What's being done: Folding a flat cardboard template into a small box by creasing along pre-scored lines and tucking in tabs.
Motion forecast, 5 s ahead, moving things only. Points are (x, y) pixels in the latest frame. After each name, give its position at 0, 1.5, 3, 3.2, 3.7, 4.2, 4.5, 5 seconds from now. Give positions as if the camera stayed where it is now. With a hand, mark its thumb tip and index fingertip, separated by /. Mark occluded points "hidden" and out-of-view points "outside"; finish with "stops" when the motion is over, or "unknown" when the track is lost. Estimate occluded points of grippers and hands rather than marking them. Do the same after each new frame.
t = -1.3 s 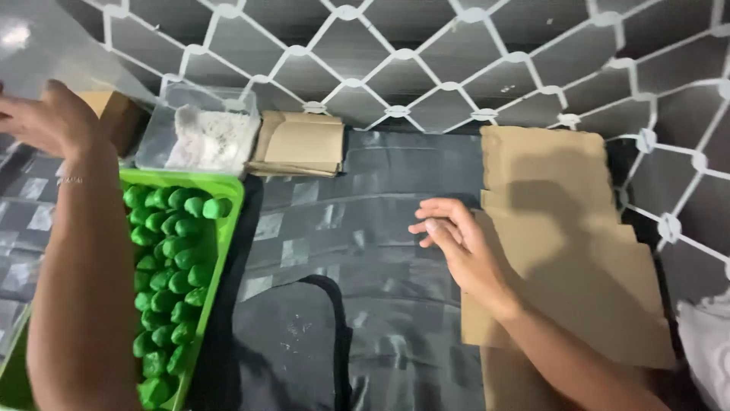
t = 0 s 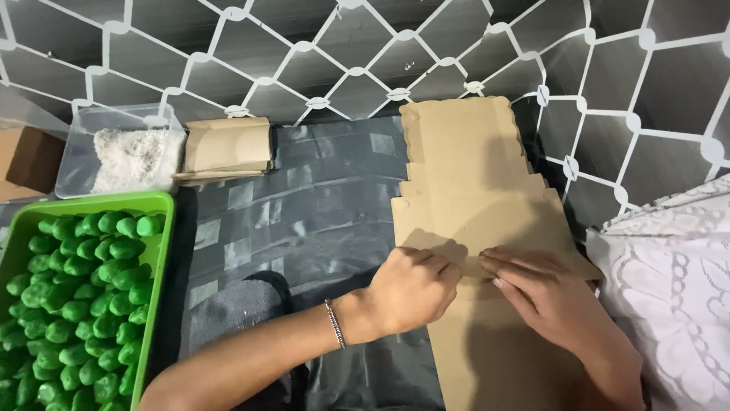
flat brown cardboard box template: (477, 205) (474, 206) (390, 214) (396, 214) (398, 209) (397, 216) stops
left hand: (449, 276)/(438, 283) (457, 260)/(435, 268) (430, 372)/(416, 377) (424, 272)/(425, 217) (384, 268)/(360, 213) (378, 273)/(357, 223) (378, 279)/(354, 225) (381, 278)/(356, 223)
right hand: (500, 284)/(483, 262) (492, 292)/(488, 268) (416, 293)/(392, 263) (409, 307)/(399, 260) (376, 297)/(364, 243) (388, 251)/(375, 200) (402, 158)/(394, 128) (473, 196)/(482, 175)

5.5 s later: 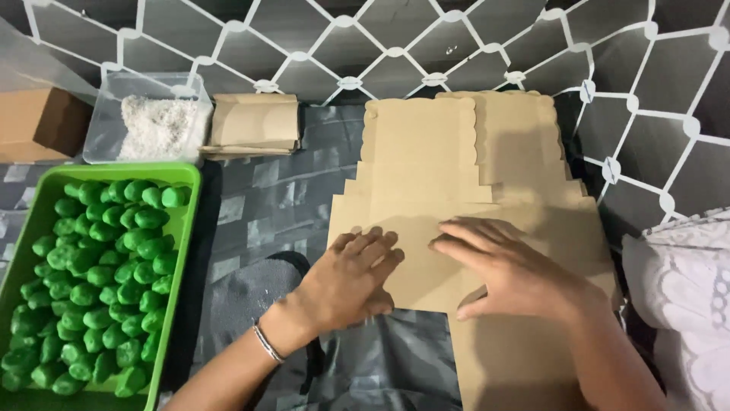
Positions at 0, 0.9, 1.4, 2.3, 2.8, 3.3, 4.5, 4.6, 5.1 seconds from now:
flat brown cardboard box template: (419, 205) (419, 201) (417, 185) (410, 176) (408, 175) (407, 175) (441, 209) (438, 201) (421, 196)
left hand: (389, 308)/(401, 256) (396, 289)/(405, 244) (390, 237)/(395, 196) (381, 230)/(376, 190) (414, 309)/(398, 239) (375, 254)/(366, 193) (370, 225)/(385, 202) (368, 203)/(394, 181) (405, 279)/(410, 218)
right hand: (460, 317)/(436, 247) (452, 302)/(440, 268) (441, 242)/(433, 207) (431, 307)/(446, 241) (436, 307)/(448, 244) (455, 292)/(448, 261) (494, 262)/(505, 259) (497, 248)/(511, 238) (458, 246)/(489, 193)

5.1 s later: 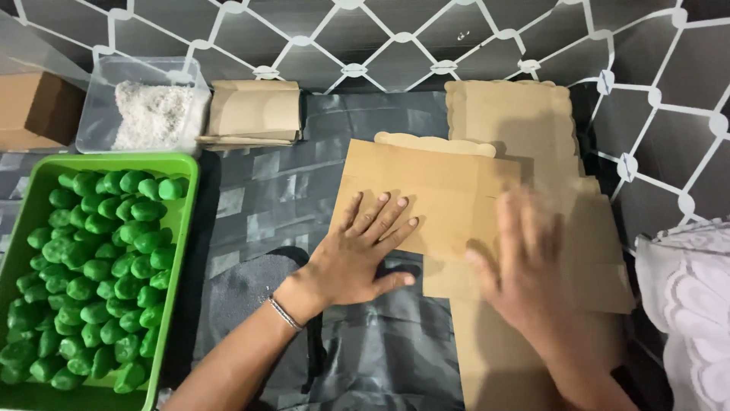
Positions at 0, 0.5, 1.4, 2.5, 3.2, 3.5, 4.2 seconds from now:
flat brown cardboard box template: (431, 196) (441, 208) (446, 208) (436, 199) (439, 201) (429, 205) (414, 189)
left hand: (412, 281)/(418, 218) (415, 287)/(406, 215) (389, 242)/(345, 187) (346, 211)/(348, 203) (351, 202)/(336, 171) (382, 226)/(386, 190) (400, 244)/(410, 207)
right hand: (468, 249)/(503, 195) (445, 285)/(462, 223) (456, 279)/(473, 227) (483, 265)/(573, 191) (510, 252)/(578, 197) (497, 248)/(528, 199) (422, 310)/(426, 247)

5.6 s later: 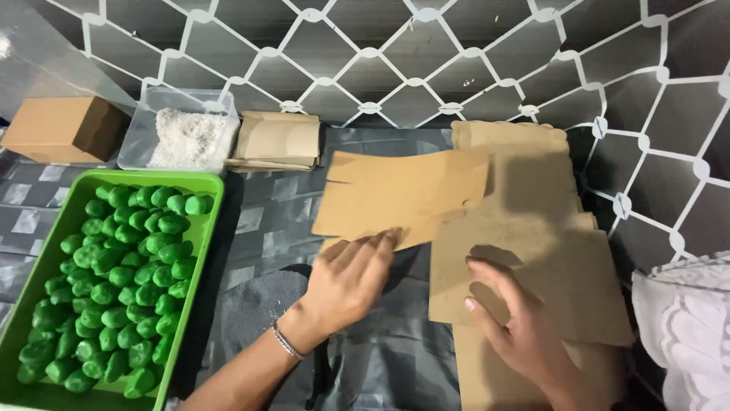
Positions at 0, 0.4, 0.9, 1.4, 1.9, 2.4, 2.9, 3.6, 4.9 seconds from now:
flat brown cardboard box template: (401, 196) (436, 159) (435, 203) (431, 190) (419, 207) (419, 205) (421, 204) (422, 209) (458, 221)
left hand: (389, 252)/(390, 235) (359, 242)/(329, 230) (398, 271)/(393, 266) (371, 247)/(369, 239) (384, 286)/(386, 268) (385, 293)/(395, 254) (379, 300)/(393, 251) (407, 319)/(427, 243) (339, 233)/(321, 243)
right hand: (471, 302)/(472, 266) (457, 313)/(486, 248) (469, 269)/(480, 208) (448, 223)/(446, 210) (418, 319)/(429, 314) (426, 297)/(422, 294) (445, 318)/(424, 332) (459, 316)/(447, 332) (478, 264)/(432, 245)

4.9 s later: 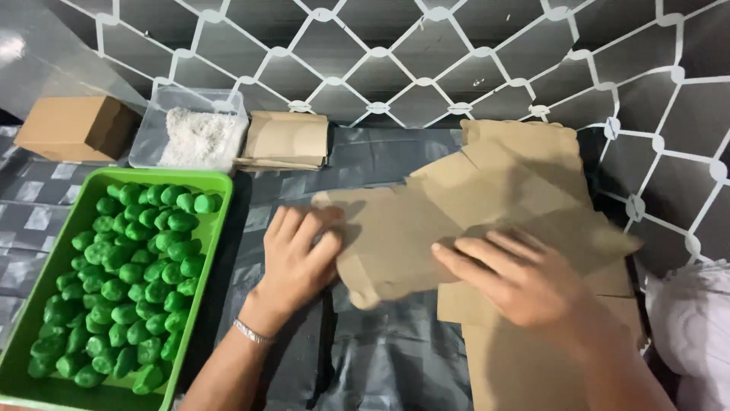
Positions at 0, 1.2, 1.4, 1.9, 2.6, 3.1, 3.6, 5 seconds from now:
flat brown cardboard box template: (468, 223) (462, 199) (461, 200) (457, 200) (460, 201) (455, 198) (454, 198) (437, 196)
left hand: (347, 233)/(329, 244) (349, 229)/(343, 220) (343, 226)/(347, 213) (339, 227)/(341, 231) (349, 246)/(375, 234) (346, 245)/(361, 233) (379, 237)/(352, 214) (399, 232)/(388, 220)
right hand: (487, 266)/(441, 247) (386, 238)/(378, 236) (383, 244)/(361, 241) (401, 260)/(393, 234) (405, 220)/(402, 213) (417, 241)/(400, 240) (424, 241)/(422, 240) (421, 221)/(415, 200)

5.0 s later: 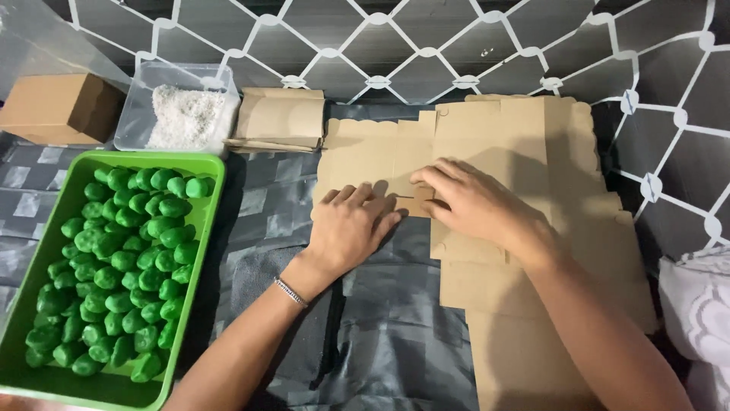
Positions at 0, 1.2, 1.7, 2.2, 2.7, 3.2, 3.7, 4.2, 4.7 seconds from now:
left hand: (399, 216)/(387, 203) (412, 222)/(395, 183) (395, 228)/(395, 196) (451, 208)/(415, 182) (460, 210)/(458, 166) (427, 204)/(436, 162) (439, 232)/(448, 153) (445, 237)/(483, 217) (495, 240)/(500, 224)
right hand: (422, 204)/(416, 182) (446, 256)/(431, 228) (467, 245)/(457, 224) (504, 197)/(493, 172) (468, 213)/(479, 165) (497, 218)/(486, 167) (529, 266)/(501, 237) (539, 216)/(526, 207) (518, 218)/(529, 162)

